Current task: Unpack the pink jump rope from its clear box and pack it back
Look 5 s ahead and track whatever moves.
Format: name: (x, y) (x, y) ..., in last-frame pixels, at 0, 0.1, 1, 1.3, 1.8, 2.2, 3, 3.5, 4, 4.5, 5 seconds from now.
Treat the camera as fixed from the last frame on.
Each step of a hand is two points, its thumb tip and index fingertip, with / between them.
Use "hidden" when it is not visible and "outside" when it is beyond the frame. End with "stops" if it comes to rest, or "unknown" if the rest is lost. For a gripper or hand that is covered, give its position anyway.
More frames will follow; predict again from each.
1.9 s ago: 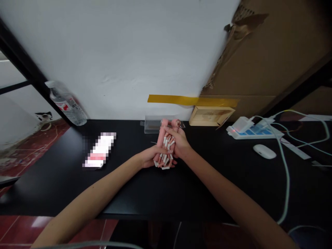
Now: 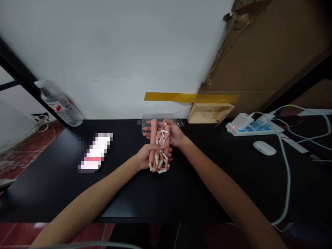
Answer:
pink and white beaded jump rope: (160, 146) (160, 146) (160, 146) (159, 146) (159, 146) (157, 135) (160, 145) (160, 145) (161, 146) (162, 147) (165, 146)
left hand: (164, 147)/(170, 148) (164, 148)/(169, 148) (166, 149)/(171, 149) (163, 147)/(172, 149) (158, 144)/(173, 147) (161, 145)/(159, 137) (161, 148)/(162, 128) (157, 145)/(156, 133) (158, 159)/(158, 138) (160, 158)/(162, 138) (161, 157)/(160, 138)
right hand: (162, 116)/(150, 123) (166, 111)/(149, 124) (162, 120)/(151, 123) (160, 119)/(150, 123) (160, 119)/(149, 122) (173, 114)/(163, 115) (168, 144)/(166, 130) (163, 147)/(163, 132) (164, 156)/(162, 135) (162, 162)/(158, 137) (171, 149)/(169, 142)

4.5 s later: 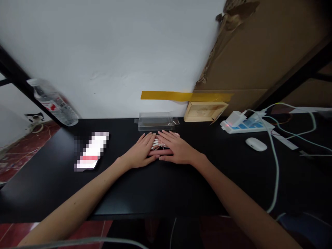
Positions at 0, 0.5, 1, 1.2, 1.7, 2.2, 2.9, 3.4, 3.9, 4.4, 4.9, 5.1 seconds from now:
pink and white beaded jump rope: (158, 145) (161, 144) (159, 145) (159, 144) (167, 145) (177, 142) (181, 138) (181, 137) (180, 138) (176, 141) stops
clear plastic box: (155, 122) (155, 122) (155, 122) (157, 121) (151, 128) (147, 131) (146, 134) stops
left hand: (157, 156)/(158, 136) (157, 155)/(157, 136) (151, 139)/(151, 124) (146, 133)/(147, 124) (142, 130)/(139, 122) (138, 137)/(136, 128) (141, 145)/(142, 128) (138, 147)/(142, 131) (141, 145)/(142, 130) stops
right hand: (159, 159)/(155, 135) (167, 147)/(165, 140) (157, 159)/(153, 135) (157, 155)/(153, 138) (167, 154)/(162, 140) (178, 150)/(172, 136) (176, 145)/(175, 130) (175, 141)/(173, 132) (174, 143)/(170, 132) (170, 146)/(165, 129) (170, 145)/(166, 131) (167, 146)/(165, 134)

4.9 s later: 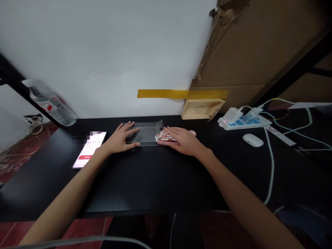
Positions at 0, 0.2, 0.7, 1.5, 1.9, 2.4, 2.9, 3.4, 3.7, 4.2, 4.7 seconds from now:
pink and white beaded jump rope: (172, 137) (171, 137) (171, 139) (169, 139) (169, 136) (169, 137) (164, 135) (161, 135) (156, 135) (154, 136) (151, 136)
right hand: (167, 143)/(163, 129) (164, 144)/(162, 132) (167, 144)/(167, 128) (169, 147)/(166, 130) (171, 144)/(173, 124) (171, 146)/(170, 127) (165, 141)/(168, 125) (174, 141)/(174, 124) (169, 138)/(168, 124) (170, 138)/(167, 125) (167, 142)/(163, 128)

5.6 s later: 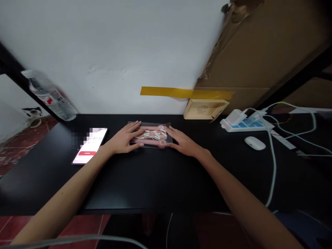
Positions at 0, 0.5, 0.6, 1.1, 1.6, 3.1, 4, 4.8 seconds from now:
left hand: (142, 145)/(146, 130) (145, 145)/(149, 130) (145, 145)/(149, 130) (146, 145)/(150, 130) (146, 146)/(150, 131) (146, 146)/(150, 131) (149, 149)/(150, 128) (147, 146)/(150, 131)
right hand: (165, 145)/(162, 125) (162, 145)/(161, 126) (162, 145)/(161, 126) (163, 145)/(161, 126) (169, 138)/(170, 122) (170, 144)/(169, 131) (170, 139)/(166, 130) (167, 137)/(164, 129)

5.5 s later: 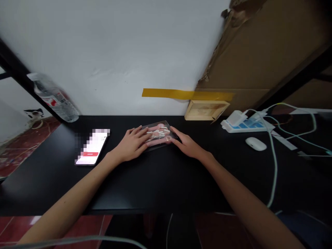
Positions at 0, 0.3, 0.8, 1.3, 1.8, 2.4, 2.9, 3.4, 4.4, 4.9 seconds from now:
clear plastic box: (154, 136) (153, 136) (157, 135) (161, 138) stops
left hand: (149, 144)/(153, 136) (143, 137)/(146, 131) (149, 142)/(151, 135) (150, 140)/(151, 125) (148, 138)/(148, 129) (146, 140)/(148, 131) stops

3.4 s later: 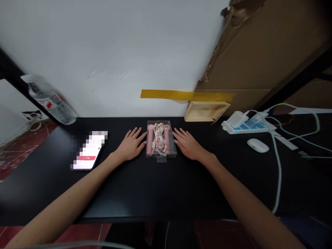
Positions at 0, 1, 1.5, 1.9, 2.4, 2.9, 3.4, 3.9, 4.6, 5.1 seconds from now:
pink and white beaded jump rope: (158, 138) (158, 138) (158, 138) (158, 139) (156, 141) (153, 138) stops
clear plastic box: (160, 139) (160, 139) (160, 139) (160, 140) (156, 142) (154, 139) stops
left hand: (146, 142)/(146, 133) (143, 141)/(145, 132) (144, 140)/(145, 132) (150, 146)/(149, 131) (138, 135)/(143, 133) (151, 149)/(149, 133) stops
right hand: (175, 141)/(170, 131) (173, 141)/(170, 131) (174, 140)/(172, 125) (175, 140)/(168, 129) (176, 140)/(169, 131) (166, 147)/(167, 138) (171, 144)/(167, 130) (169, 148)/(167, 133) (173, 145)/(169, 133) (170, 143)/(166, 133)

